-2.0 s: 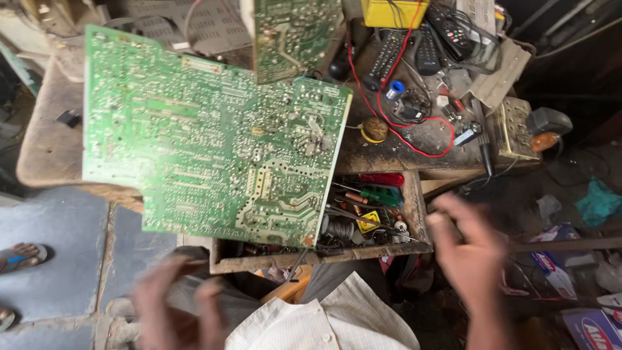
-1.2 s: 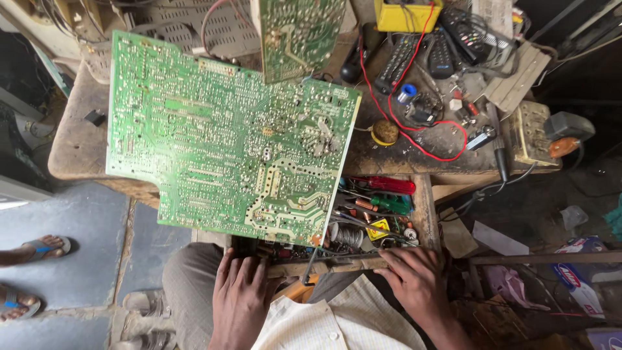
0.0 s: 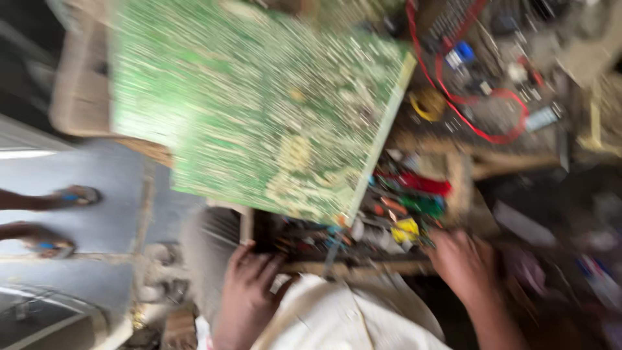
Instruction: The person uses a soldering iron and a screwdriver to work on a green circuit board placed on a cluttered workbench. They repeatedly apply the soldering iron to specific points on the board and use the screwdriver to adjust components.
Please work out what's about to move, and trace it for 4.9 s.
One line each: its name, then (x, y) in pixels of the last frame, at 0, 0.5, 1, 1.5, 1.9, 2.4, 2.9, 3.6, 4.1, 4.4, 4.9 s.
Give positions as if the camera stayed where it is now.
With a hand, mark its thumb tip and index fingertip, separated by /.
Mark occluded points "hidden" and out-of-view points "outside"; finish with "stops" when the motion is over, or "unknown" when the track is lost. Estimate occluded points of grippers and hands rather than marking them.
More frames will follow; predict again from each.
soldering iron: (563, 131) (563, 131) (563, 131) (587, 116) (531, 165) (452, 235) (419, 239) (368, 251) stops
small green-handled screwdriver: hidden (361, 248) (262, 256) (270, 247) (268, 249) (270, 261) (275, 259) (272, 258) (292, 229) (296, 221) (303, 209)
left hand: (295, 276)/(281, 253) (344, 278)/(337, 245) (239, 254)/(249, 252) (276, 248)/(275, 241) (276, 249)/(272, 244) (281, 257)/(269, 252) (286, 258)/(274, 252) (288, 267)/(270, 257) (306, 235)/(287, 219) (311, 222)/(296, 206) (313, 218)/(302, 201)
right hand: (428, 252)/(437, 240) (385, 258)/(386, 242) (521, 157)/(568, 147) (581, 147)/(590, 153) (540, 205)/(561, 194) (484, 261)/(493, 237) (451, 264)/(451, 243) (410, 278)/(393, 258) (396, 279)/(391, 255) (393, 282)/(386, 262) (398, 288)/(385, 263)

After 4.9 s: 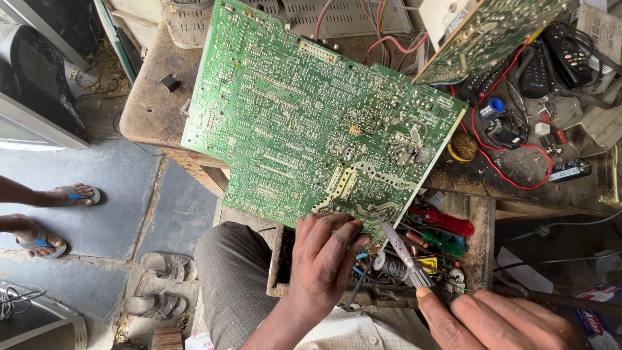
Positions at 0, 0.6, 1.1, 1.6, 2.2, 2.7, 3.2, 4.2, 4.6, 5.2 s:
soldering iron: (418, 275) (419, 272) (415, 273) (413, 276) (420, 276) (441, 271) (439, 268) stops
small green-handled screwdriver: (358, 230) (367, 217) (359, 215) hidden hidden (367, 216) hidden hidden hidden hidden
left hand: (365, 240)/(359, 223) (365, 233)/(366, 211) (360, 228)/(357, 209) (362, 243)/(366, 212) (360, 229)/(365, 216) (361, 229)/(360, 212) (354, 235)/(353, 214) (354, 242)/(357, 217) (353, 242)/(357, 216) (361, 240)/(363, 221)
right hand: (441, 318)/(429, 291) (438, 311)/(429, 281) (441, 311)/(434, 288) (422, 310)/(426, 287) (428, 306)/(448, 283) (455, 291)/(462, 277) (457, 285)/(455, 274) stops

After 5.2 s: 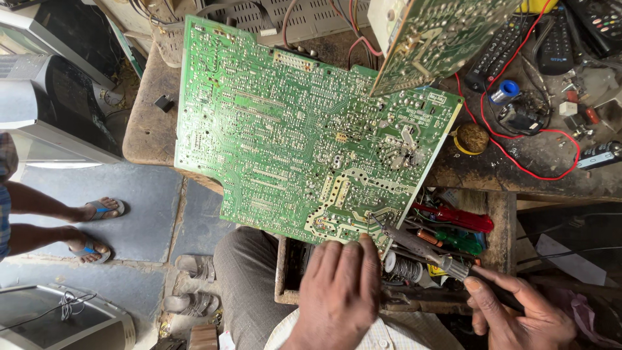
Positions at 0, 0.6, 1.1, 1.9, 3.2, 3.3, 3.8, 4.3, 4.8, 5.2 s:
large green circuit board: (308, 138) (308, 138) (308, 138) (308, 138) (317, 149) (317, 145) (311, 125) stops
soldering iron: (456, 269) (453, 269) (449, 268) (440, 270) (519, 196) (529, 192) (595, 195) (516, 264) (490, 263) (462, 261)
small green-handled screwdriver: hidden hidden (367, 228) hidden (314, 257) (319, 256) (295, 280) (301, 279) (305, 276) (304, 285)
left hand: (365, 252)/(365, 231) (365, 259)/(367, 231) (357, 256)/(358, 233) (359, 253)/(360, 233) (311, 268)/(317, 259) (315, 266)/(321, 258) (298, 280)/(297, 272) (302, 281)/(294, 275) (306, 281)/(297, 274) (309, 287)/(299, 280)
right hand: (476, 286)/(478, 271) (479, 288)/(482, 266) (473, 284)/(480, 266) (462, 286)/(463, 265) (499, 222)/(470, 222) (508, 215)/(477, 215) (568, 239)/(553, 217) (547, 304)/(566, 280) (514, 294)/(520, 268) (537, 324)/(495, 280)

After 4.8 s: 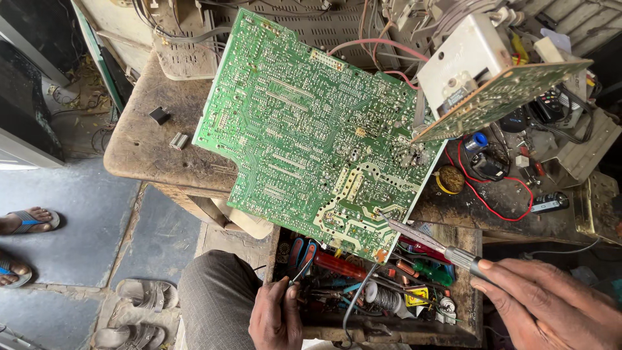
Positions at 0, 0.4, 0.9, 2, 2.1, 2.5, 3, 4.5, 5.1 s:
soldering iron: (462, 259) (444, 255) (435, 256) (435, 260) (435, 260) (434, 259) (433, 257) (439, 261) (445, 261)
left hand: (293, 287)/(285, 279) (302, 285)/(294, 277) (361, 240)/(359, 222) (381, 227)/(384, 202) (380, 225)/(383, 198) (378, 223)/(383, 197) (376, 224)/(388, 195) (388, 226)/(404, 203) (381, 221)/(398, 210)
right hand: (480, 285)/(485, 260) (500, 305)/(468, 267) (483, 313)/(448, 267) (473, 317)/(446, 274) (475, 316)/(443, 274) (477, 315)/(445, 275) (480, 315)/(445, 274) (457, 305)/(449, 271) (449, 301)/(445, 274)

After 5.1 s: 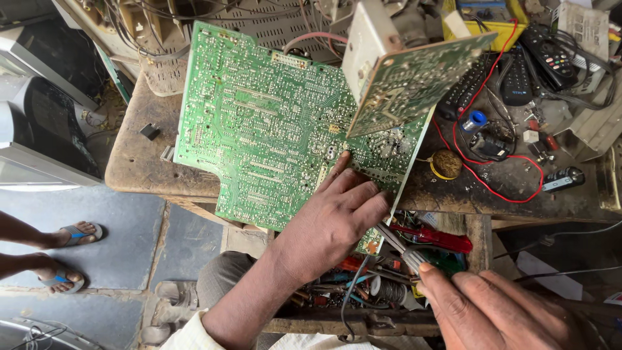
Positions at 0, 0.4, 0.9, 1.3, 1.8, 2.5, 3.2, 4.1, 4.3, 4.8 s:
soldering iron: (414, 260) (419, 254) outside (608, 188) (581, 186) stops
small green-handled screwdriver: hidden hidden hidden hidden hidden (431, 220) (385, 229) (433, 222) (436, 231) (409, 230)
left hand: (361, 218)/(377, 206) (356, 216)/(368, 207) (370, 205)/(377, 183) (370, 214)/(369, 192) (369, 235)/(341, 185) (368, 238)/(335, 195) (339, 250)/(324, 223) (341, 229)/(349, 204) (341, 230)/(351, 205) (338, 232)/(345, 203)
right hand: (439, 295)/(431, 268) (441, 295)/(443, 267) outside (603, 210)/(618, 205) (373, 238)/(380, 197) (420, 216)/(422, 200) (376, 229)/(379, 215) (425, 223)/(424, 203) (432, 234)/(435, 212) (412, 236)/(411, 217)

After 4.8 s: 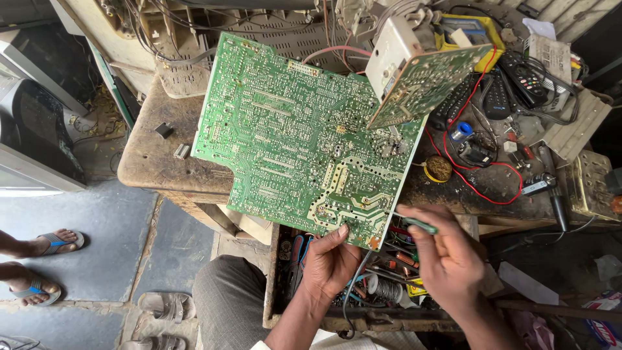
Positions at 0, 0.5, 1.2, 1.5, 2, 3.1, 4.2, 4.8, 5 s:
large green circuit board: (307, 141) (311, 142) (309, 143) (310, 142) (313, 141) (315, 142) (319, 146) stops
small green-handled screwdriver: (413, 222) (397, 217) (392, 223) (444, 228) (435, 238) (379, 196) (407, 272) (338, 275) (318, 270)
left hand: (344, 229)/(349, 204) (344, 233)/(345, 223) (345, 230)/(349, 209) (343, 231)/(349, 220) (342, 232)/(350, 212) (343, 234)/(346, 218) (360, 268)/(361, 273) (336, 285)/(342, 273) (323, 284)/(323, 256)
right hand: (416, 228)/(415, 210) (389, 218)/(393, 200) (390, 220)/(384, 204) (437, 227)/(446, 211) (432, 243)/(436, 227) (373, 205)/(380, 193) (397, 296)/(402, 294) (529, 239)/(574, 229) (555, 223)/(578, 221)

